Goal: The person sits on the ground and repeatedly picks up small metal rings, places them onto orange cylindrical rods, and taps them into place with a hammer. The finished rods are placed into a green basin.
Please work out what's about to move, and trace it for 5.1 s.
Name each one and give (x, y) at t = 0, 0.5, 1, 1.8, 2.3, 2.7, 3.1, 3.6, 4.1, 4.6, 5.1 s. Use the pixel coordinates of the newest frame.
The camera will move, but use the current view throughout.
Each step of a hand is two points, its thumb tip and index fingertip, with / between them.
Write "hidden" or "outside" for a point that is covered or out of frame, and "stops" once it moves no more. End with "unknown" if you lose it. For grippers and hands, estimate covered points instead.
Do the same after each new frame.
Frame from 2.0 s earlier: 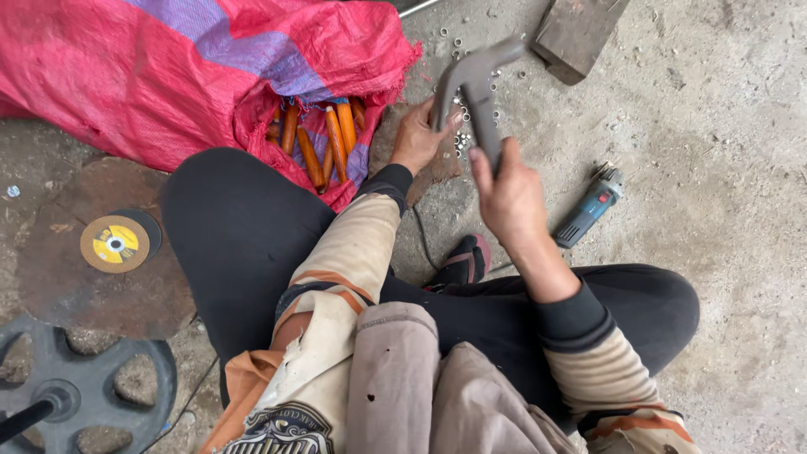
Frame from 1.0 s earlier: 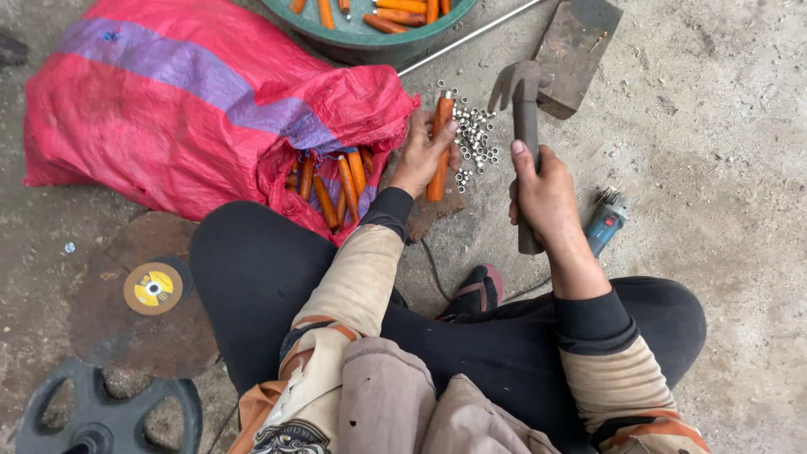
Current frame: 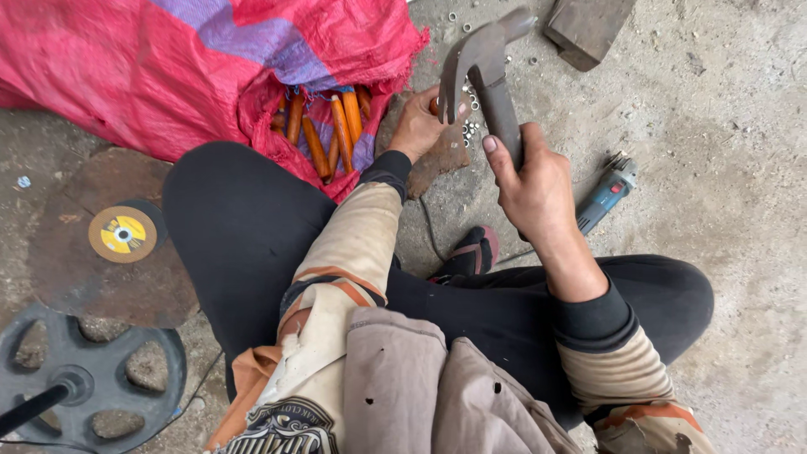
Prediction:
claw hammer: (499, 113) (486, 115) (488, 113) (564, 106) (544, 114) (468, 152) (422, 165) (433, 179) stops
orange wooden rod: (435, 107) (444, 101) (442, 98) (439, 94) (437, 99) (428, 109) (417, 93) (374, 41) hidden hidden hidden
orange wooden rod: (342, 132) (342, 132) (342, 132) (342, 132) (342, 132) (342, 132) (342, 132) (342, 132) (342, 132) (342, 132) (362, 119)
left hand: (464, 110)/(460, 99) (458, 110)/(447, 105) (456, 108)/(448, 100) (454, 62)/(451, 56) (427, 46)/(466, 58) (418, 54)/(464, 66) (399, 37)/(416, 20) (329, 28)/(322, 25) outside (327, 141)/(315, 155) (340, 121)/(340, 124)
right hand: (489, 144)/(511, 153) (479, 152)/(504, 158) (475, 148)/(501, 154) (545, 102)/(539, 130) (528, 112)/(523, 137) (452, 153)/(464, 165) (411, 172)/(430, 163) (425, 145)/(443, 148) (471, 132)/(475, 142) (453, 122)/(455, 105) (454, 113)/(463, 108)

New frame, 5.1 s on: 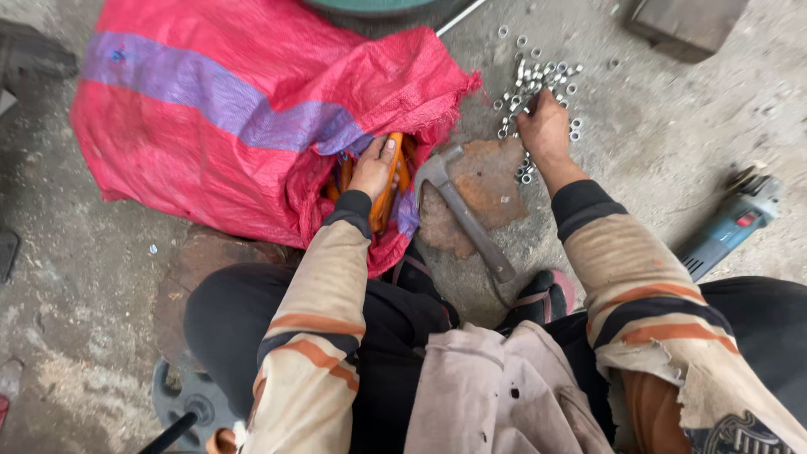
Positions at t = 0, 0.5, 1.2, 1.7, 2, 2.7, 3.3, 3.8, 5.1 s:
claw hammer: (464, 217) (464, 217) (464, 217) (464, 217) (464, 217) (616, 178) (545, 211) (551, 203) (527, 209)
orange wooden rod: (385, 179) outside outside outside outside (417, 266) (471, 216) (467, 224) (474, 207)
small metal ring: hidden (534, 115) (563, 251) (531, 230) (499, 176) (492, 107) (522, 108) hidden hidden
left hand: (390, 144)/(394, 142) (448, 194)/(426, 169) (515, 273)/(502, 239) (495, 250)/(495, 209) (507, 219)/(496, 173) (522, 122)/(503, 124) (536, 120)/(525, 112) (539, 129)/(527, 109) (528, 121)/(523, 102)
right hand: (523, 111)/(535, 102) (539, 122)/(543, 98) (562, 267)/(572, 239) (525, 253)/(540, 228) (536, 182)/(557, 166) (612, 192)/(615, 196) (554, 256)/(589, 242) (556, 251)/(584, 249) (526, 237)/(565, 236)

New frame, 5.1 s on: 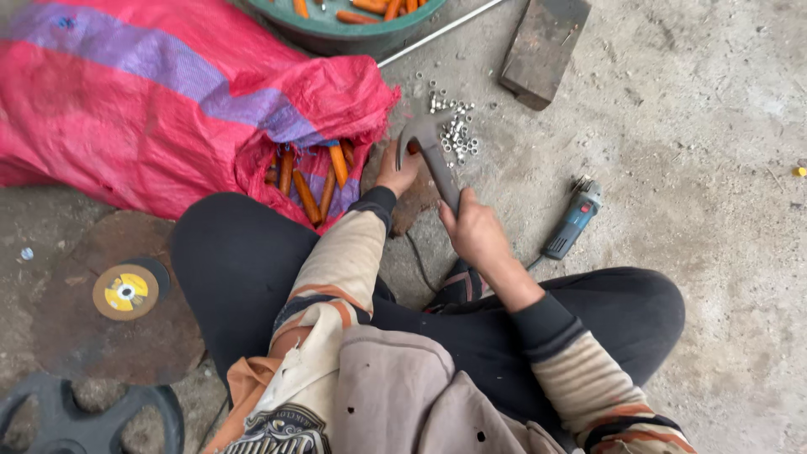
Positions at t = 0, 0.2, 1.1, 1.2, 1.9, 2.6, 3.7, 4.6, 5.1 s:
claw hammer: (440, 174) (446, 171) (470, 165) (483, 152) (443, 184) (500, 176) (457, 182) (417, 235) (402, 221)
orange wooden rod: (414, 148) (411, 171) (414, 157) (415, 153) (418, 155) (421, 156) hidden (411, 155) (358, 49)
small metal ring: hidden hidden hidden (418, 147) (421, 129) (425, 111) hidden (416, 93) (314, 40)
left hand: (427, 149)/(422, 138) (424, 147)/(406, 119) (439, 156)/(435, 151) (436, 156)/(435, 144) (436, 155)/(434, 146) (437, 136)/(426, 128) (428, 160)/(416, 139) (403, 110)/(427, 123) (321, 61)/(348, 71)
right hand: (439, 204)/(463, 205) (445, 198)/(460, 205) (462, 186)/(471, 196) (472, 185)/(482, 190) (434, 197)/(456, 200) (489, 168)/(486, 185) (448, 188)/(456, 201) (397, 216)/(411, 207) (410, 213)/(420, 210)

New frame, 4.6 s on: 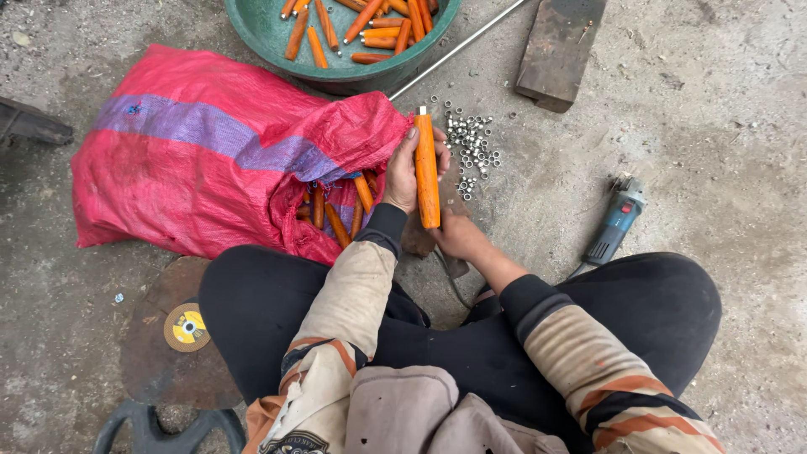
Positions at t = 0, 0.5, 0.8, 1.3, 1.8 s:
claw hammer: (450, 246) (434, 233) stops
orange wooden rod: (426, 170) (374, 76) hidden hidden hidden
small metal ring: (422, 111) (333, 77) hidden hidden hidden
left hand: (411, 130)/(439, 137) (341, 94)/(368, 97) (358, 161)/(361, 162) (373, 214)/(361, 221) (381, 204)/(364, 196)
right hand: (429, 228)/(444, 218) (442, 224)/(454, 220) (458, 196)/(462, 202) (476, 178)/(478, 165) (472, 172)/(480, 169)

